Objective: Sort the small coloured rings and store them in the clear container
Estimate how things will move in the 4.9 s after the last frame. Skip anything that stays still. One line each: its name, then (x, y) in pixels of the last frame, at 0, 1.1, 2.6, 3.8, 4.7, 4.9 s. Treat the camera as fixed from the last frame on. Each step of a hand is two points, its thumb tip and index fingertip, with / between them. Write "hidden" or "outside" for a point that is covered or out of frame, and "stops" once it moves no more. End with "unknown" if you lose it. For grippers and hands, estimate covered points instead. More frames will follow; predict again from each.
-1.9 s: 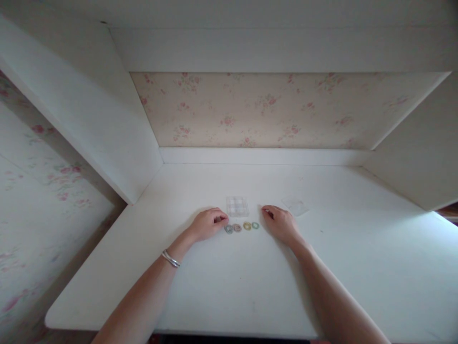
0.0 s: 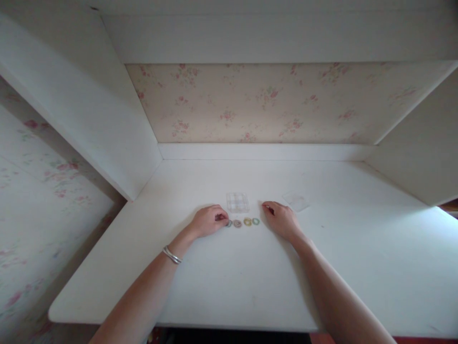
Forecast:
blue ring: (228, 224) (228, 224) (232, 197) (232, 198) hidden hidden
left hand: (228, 221)/(228, 221) (227, 220)/(227, 221) (231, 196)/(233, 199) (223, 202)/(233, 197) (228, 222)/(230, 221) (227, 226)/(230, 224)
right hand: (266, 207)/(262, 207) (266, 207)/(262, 207) (264, 206)/(259, 205) (228, 225)/(231, 231) (241, 204)/(237, 204) (238, 197)/(236, 197)

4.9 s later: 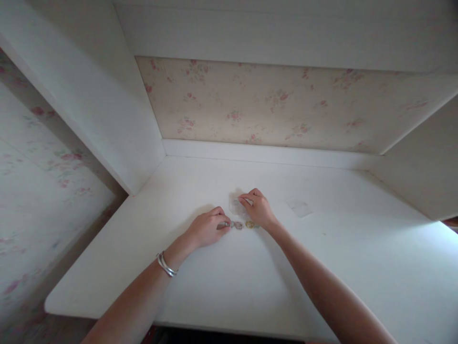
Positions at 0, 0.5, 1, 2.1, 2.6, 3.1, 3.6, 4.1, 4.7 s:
blue ring: (232, 225) (233, 224) (231, 224) (225, 214) (225, 205) (237, 198) hidden hidden hidden
left hand: (229, 227)/(232, 226) (229, 228)/(232, 226) (228, 226)/(228, 227) (225, 212)/(221, 218) (224, 204)/(223, 208) (237, 195)/(237, 199) (231, 225)/(231, 227) (228, 223)/(228, 226) (226, 221)/(227, 226)
right hand: (242, 198)/(239, 198) (239, 197)/(236, 198) (246, 195)/(242, 196) (234, 228)/(233, 231) (249, 216)/(244, 217) (256, 212)/(251, 212) (255, 211)/(249, 211) (254, 211)/(249, 211) (243, 198)/(239, 197)

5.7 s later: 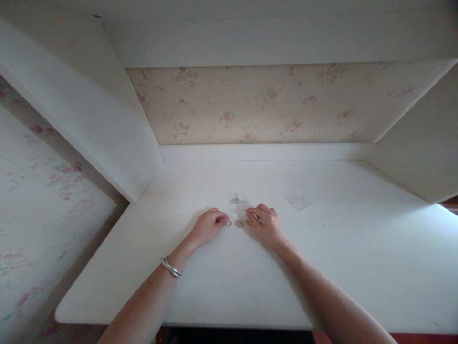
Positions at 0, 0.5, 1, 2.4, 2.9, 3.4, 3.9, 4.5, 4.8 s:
brownish pink ring: (228, 223) (226, 219) (224, 216) (241, 209) hidden hidden hidden hidden hidden
left hand: (227, 219)/(229, 224) (225, 216)/(227, 218) (223, 216)/(226, 218) (240, 207)/(239, 209) (230, 212)/(232, 214) (232, 219)/(234, 221) (235, 223)/(237, 224) (239, 230)/(241, 227) (239, 228)/(241, 228)
right hand: (249, 213)/(246, 214) (232, 224)/(230, 226) (233, 215)/(231, 219) (257, 213)/(253, 216) (245, 226)/(241, 224) (242, 227)/(240, 228) (248, 216)/(245, 216) (243, 208)/(240, 208) (252, 208)/(249, 208)

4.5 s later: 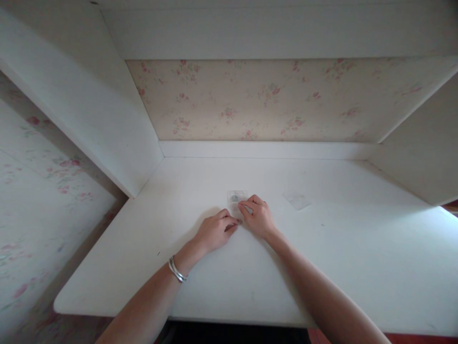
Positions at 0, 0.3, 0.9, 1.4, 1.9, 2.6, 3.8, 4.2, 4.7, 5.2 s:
pink ring: (238, 222) (239, 222) (237, 217) (236, 204) (236, 203) (236, 208) hidden hidden hidden hidden
left hand: (237, 227)/(239, 225) (237, 225)/(239, 225) (236, 216)/(236, 221) (235, 201)/(236, 203) (235, 202)/(236, 203) (229, 218)/(232, 221) (239, 226)/(241, 228) (237, 217)/(238, 219) (237, 201)/(239, 203) (235, 228)/(237, 232)
right hand: (241, 206)/(238, 205) (251, 206)/(248, 205) (249, 214)/(245, 215) (243, 227)/(239, 228) (243, 225)/(239, 229) (244, 227)/(239, 229) (246, 204)/(242, 203) (253, 207)/(249, 206) (246, 227)/(241, 227) (242, 228)/(240, 230)

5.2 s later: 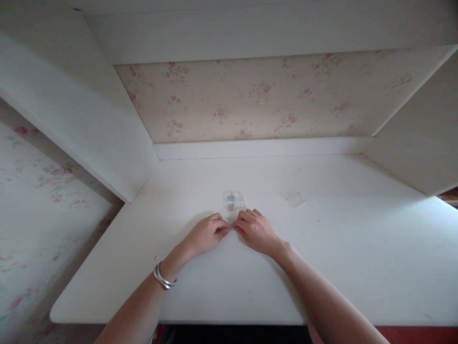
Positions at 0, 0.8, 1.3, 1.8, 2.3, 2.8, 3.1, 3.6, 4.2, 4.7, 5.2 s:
pink ring: (233, 226) (232, 196) hidden hidden hidden hidden hidden hidden hidden hidden hidden
pink ring: (230, 227) (231, 233) (227, 201) (230, 198) (231, 206) hidden hidden hidden hidden hidden hidden
yellow ring: (244, 218) (244, 218) (244, 218) (244, 218) (243, 219) (241, 196) (238, 196) hidden hidden hidden hidden
yellow ring: hidden hidden hidden hidden hidden (245, 221) (245, 222) (246, 223) (245, 214) (240, 192) hidden
left hand: (229, 228)/(232, 232) (228, 231)/(229, 235) (228, 199)/(228, 201) (230, 194)/(230, 196) (230, 213)/(232, 216) (242, 225)/(244, 222) (242, 226)/(245, 225) (247, 228)/(247, 226) (247, 214)/(247, 215) (240, 190)/(240, 193) (238, 196)/(239, 199)
right hand: (237, 227)/(235, 229) (234, 192)/(232, 195) (251, 216)/(248, 216) (250, 218)/(248, 218) (247, 218)/(246, 221) (243, 194)/(240, 196) (240, 193)/(238, 195) (255, 207)/(251, 208) (258, 208)/(254, 209) (248, 223)/(246, 226) (251, 217)/(247, 219)

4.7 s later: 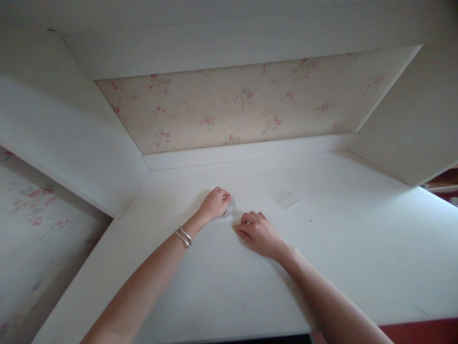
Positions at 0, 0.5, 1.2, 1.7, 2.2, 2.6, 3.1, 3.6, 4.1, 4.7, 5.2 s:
yellow ring: (235, 227) (236, 225) (230, 199) (227, 204) (227, 204) hidden hidden hidden hidden hidden hidden
yellow ring: hidden hidden hidden hidden (231, 228) (232, 229) (233, 230) (237, 210) (231, 200) (229, 204) (229, 204)
left hand: (230, 197)/(230, 199) (227, 204)/(229, 206) (235, 236)/(238, 235) (235, 236)/(236, 239) (227, 219)/(228, 226) (226, 197)/(226, 201) (225, 196)/(226, 198) (220, 222)/(222, 224) (222, 224)/(223, 228) (242, 227)/(244, 227) (242, 222)/(243, 224)
right hand: (239, 231)/(238, 234) (241, 224)/(238, 227) (232, 198)/(230, 199) (238, 211)/(235, 213) (239, 226)/(236, 228) (235, 234)/(237, 240) (236, 231)/(236, 235) (240, 210)/(237, 213) (235, 198)/(232, 200) (251, 209)/(249, 211) (250, 214)/(246, 216)

